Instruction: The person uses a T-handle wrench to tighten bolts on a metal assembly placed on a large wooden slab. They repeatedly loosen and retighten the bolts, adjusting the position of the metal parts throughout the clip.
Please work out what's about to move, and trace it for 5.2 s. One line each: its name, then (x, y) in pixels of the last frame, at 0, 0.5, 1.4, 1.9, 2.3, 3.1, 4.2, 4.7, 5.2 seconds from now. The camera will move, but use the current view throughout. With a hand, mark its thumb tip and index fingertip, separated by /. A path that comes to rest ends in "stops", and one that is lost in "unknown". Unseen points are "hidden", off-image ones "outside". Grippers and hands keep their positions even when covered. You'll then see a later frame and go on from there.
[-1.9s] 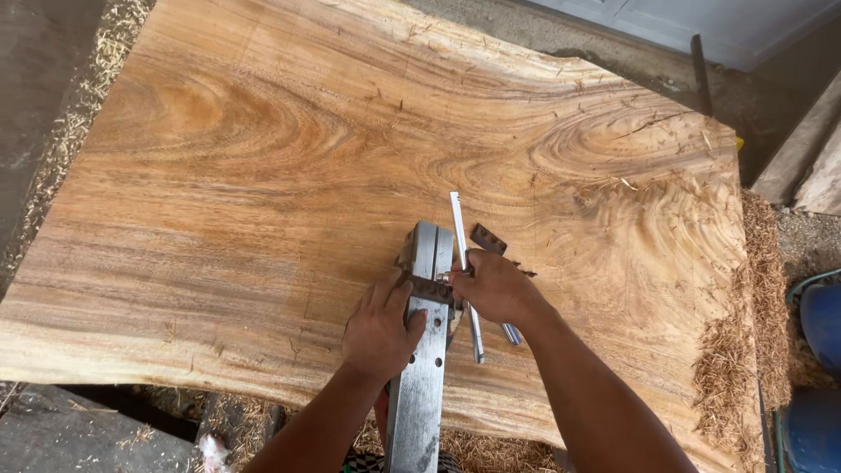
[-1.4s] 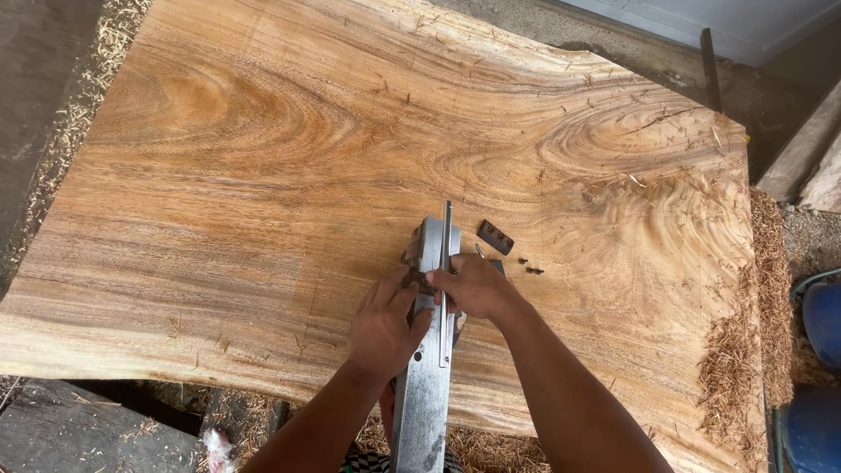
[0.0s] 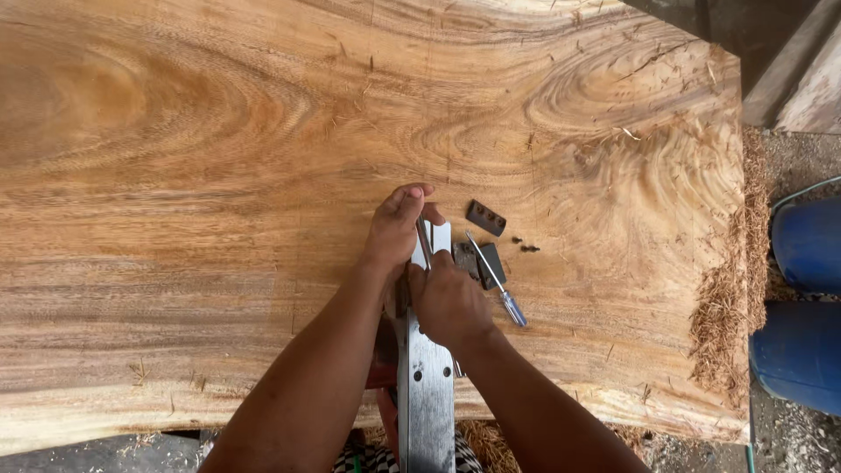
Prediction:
chrome T-handle socket wrench: (430, 260) (425, 268) (431, 315) (420, 291) (422, 294) (435, 305) (424, 297) (417, 290) (421, 300)
electric planer with silver sole plate: (427, 348) (428, 343) (425, 360) (425, 357) (419, 355) (418, 356) (408, 358) (402, 353) (398, 358)
left hand: (416, 197)/(429, 201) (396, 200)/(407, 218) (423, 305)/(433, 279) (441, 306)/(428, 273) (431, 303)/(410, 281) (435, 302)/(402, 259) (420, 301)/(397, 288) (408, 298)/(400, 282) (400, 306)/(390, 277)
right hand: (413, 275)/(436, 283) (416, 278)/(433, 285) (459, 296)/(412, 245) (439, 305)/(436, 304) (425, 303)/(443, 288) (425, 303)/(426, 289) (425, 287)/(442, 283) (442, 277)/(440, 267) (432, 301)/(417, 278)

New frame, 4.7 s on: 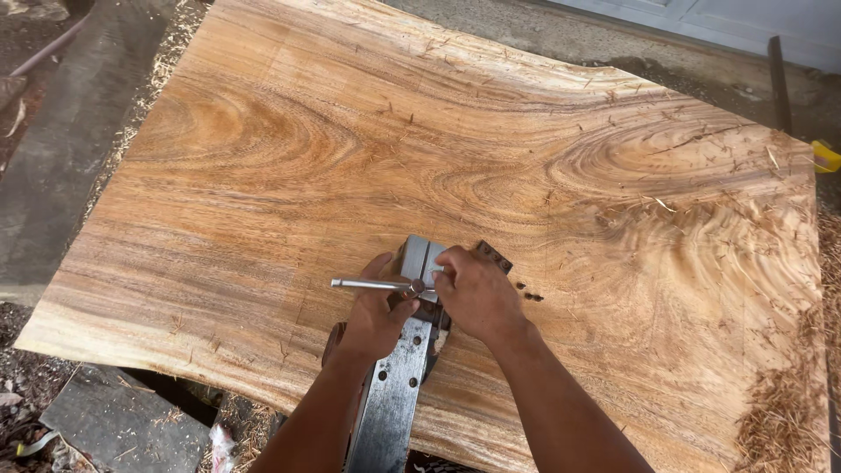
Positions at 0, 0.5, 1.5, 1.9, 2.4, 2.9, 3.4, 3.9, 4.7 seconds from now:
chrome T-handle socket wrench: (410, 288) (409, 294) (405, 295) (411, 285) (410, 286) (410, 294) (561, 348) (545, 382) (545, 382)
left hand: (414, 304)/(410, 288) (403, 307)/(400, 281) (413, 298)/(404, 281) (412, 304)/(408, 281) (410, 311)/(400, 276) (408, 311)/(400, 286) (404, 310)/(407, 301) (413, 311)/(398, 307) (408, 312)/(412, 299)
right hand: (432, 280)/(438, 275) (421, 301)/(419, 283) (406, 296)/(436, 306) (437, 279)/(437, 267) (400, 298)/(404, 246) (402, 317)/(394, 307) (547, 351)/(556, 342) (472, 344)/(480, 345) (436, 319)/(434, 313)

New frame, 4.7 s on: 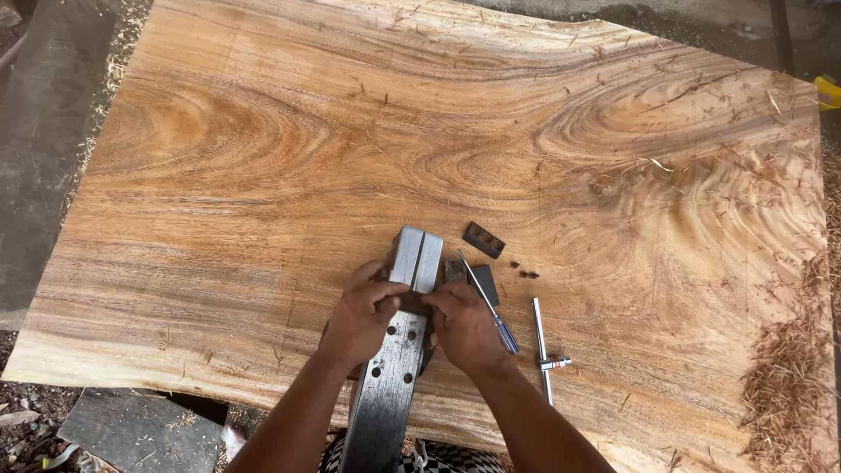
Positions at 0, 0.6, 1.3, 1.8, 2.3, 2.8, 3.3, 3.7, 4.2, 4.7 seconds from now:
left hand: (399, 302)/(403, 288) (398, 298)/(404, 289) (405, 300)/(392, 293) (405, 301)/(391, 291) (404, 299)/(390, 295) (398, 291)/(387, 292) stops
right hand: (429, 306)/(427, 300) (426, 311)/(434, 306) (427, 310)/(436, 305) (431, 306)/(424, 302) (426, 313)/(435, 301) (422, 306)/(427, 306) (424, 311)/(436, 301) (425, 312)/(444, 309) (423, 308)/(425, 297) (422, 313)/(437, 295)

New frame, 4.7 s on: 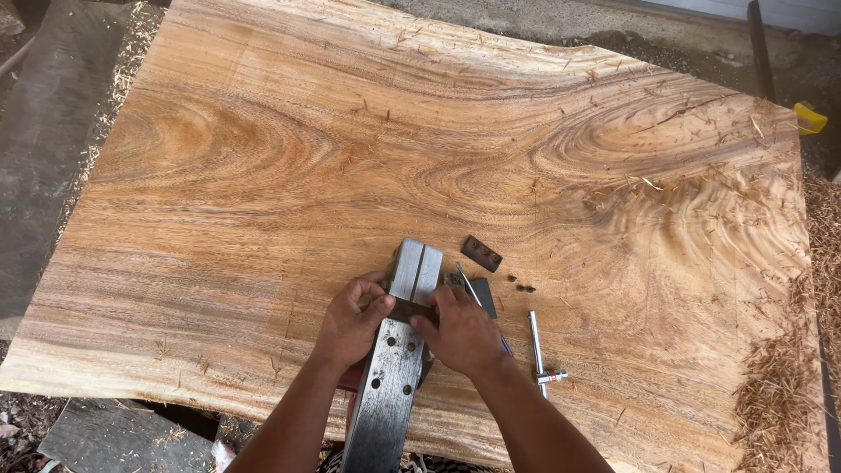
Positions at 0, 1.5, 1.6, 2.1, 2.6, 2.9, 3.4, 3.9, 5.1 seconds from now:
left hand: (392, 295)/(384, 301) (405, 311)/(413, 304) (407, 310)/(411, 307) (407, 315)/(413, 312) (419, 315)/(399, 314) (406, 311)/(416, 304) (414, 309)/(414, 304) (413, 304)/(404, 300) (406, 304)/(407, 303)
right hand: (421, 321)/(435, 304) (487, 332)/(486, 329) (503, 319)/(506, 314) (504, 349)/(510, 334) (502, 361)/(506, 348) (505, 363)/(508, 350) (505, 362)/(503, 350) (503, 358)/(500, 351) (501, 352)/(502, 342)

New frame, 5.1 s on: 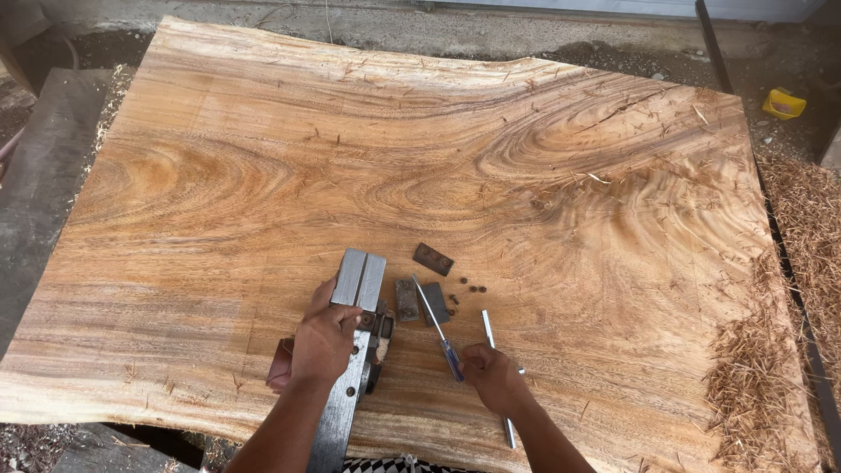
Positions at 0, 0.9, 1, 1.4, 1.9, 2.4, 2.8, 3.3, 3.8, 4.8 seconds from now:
left hand: (356, 318)/(358, 317) (321, 308)/(321, 304) (321, 305)/(322, 308) (336, 311)/(322, 313) (331, 306)/(311, 300) (334, 313)/(311, 306) (330, 311)/(321, 311) (344, 320)/(329, 318) (337, 318)/(329, 317) (344, 314)/(331, 316)
right hand: (462, 362)/(466, 353) (354, 324)/(361, 311) (359, 326)/(360, 308) (353, 321)/(356, 310) (369, 311)/(376, 293) (362, 311)/(374, 298) (347, 327)/(363, 313) (364, 326)/(359, 315) (450, 339)/(460, 337) (451, 360)/(455, 352)

